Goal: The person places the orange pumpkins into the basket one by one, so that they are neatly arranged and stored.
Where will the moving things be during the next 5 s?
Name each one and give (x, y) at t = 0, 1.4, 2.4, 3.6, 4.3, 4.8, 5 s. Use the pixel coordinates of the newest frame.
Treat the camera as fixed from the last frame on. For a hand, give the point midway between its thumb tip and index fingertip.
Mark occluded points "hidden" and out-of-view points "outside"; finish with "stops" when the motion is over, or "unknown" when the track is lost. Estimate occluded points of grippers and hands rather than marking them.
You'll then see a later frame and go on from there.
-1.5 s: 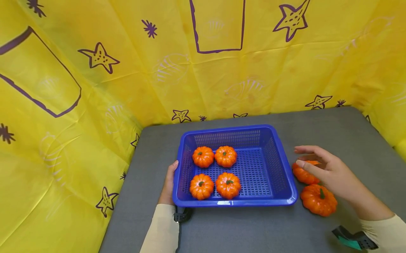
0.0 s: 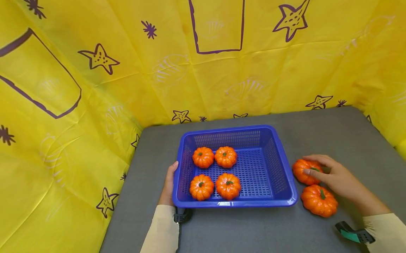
small orange pumpkin: (308, 171) (309, 169) (312, 164) (306, 156) (299, 154) (286, 153) (280, 154)
right hand: (305, 165) (310, 162) (314, 157) (308, 149) (302, 147) (287, 146) (280, 147)

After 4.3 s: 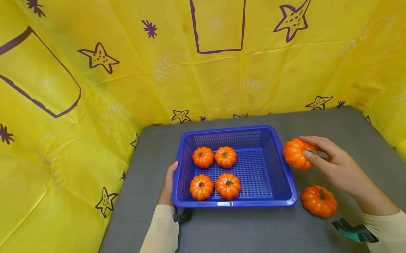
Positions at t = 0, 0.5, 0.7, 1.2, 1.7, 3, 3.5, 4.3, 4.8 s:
small orange pumpkin: (299, 154) (287, 154) (280, 154) (268, 154) (258, 153) (250, 148) (251, 153) stops
right hand: (302, 147) (287, 147) (281, 147) (266, 148) (255, 148) (244, 146) (244, 151) (244, 150) (244, 147)

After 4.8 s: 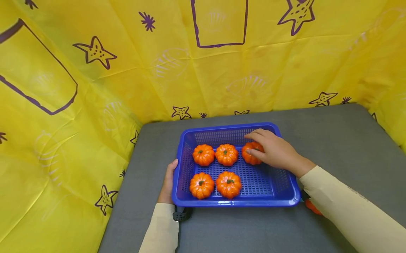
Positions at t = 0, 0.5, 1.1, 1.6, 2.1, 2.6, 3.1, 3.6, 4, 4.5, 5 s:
right hand: (245, 145) (248, 141) (253, 136) (258, 133) (265, 135) (276, 138) (280, 145) (285, 152) (290, 156) (299, 167) (307, 181)

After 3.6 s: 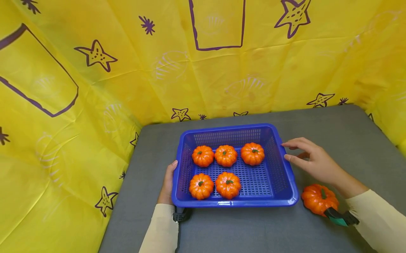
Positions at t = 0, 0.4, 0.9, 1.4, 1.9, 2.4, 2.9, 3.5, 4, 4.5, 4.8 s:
small orange pumpkin: (320, 200) (320, 200) (320, 200) (320, 200) (320, 200) (321, 200) (322, 191) (318, 177) (305, 173) (283, 175) (273, 178)
right hand: (284, 152) (288, 156) (297, 166) (305, 181) (311, 192) (314, 190) (316, 181) (315, 168) (302, 164) (278, 169) (267, 173)

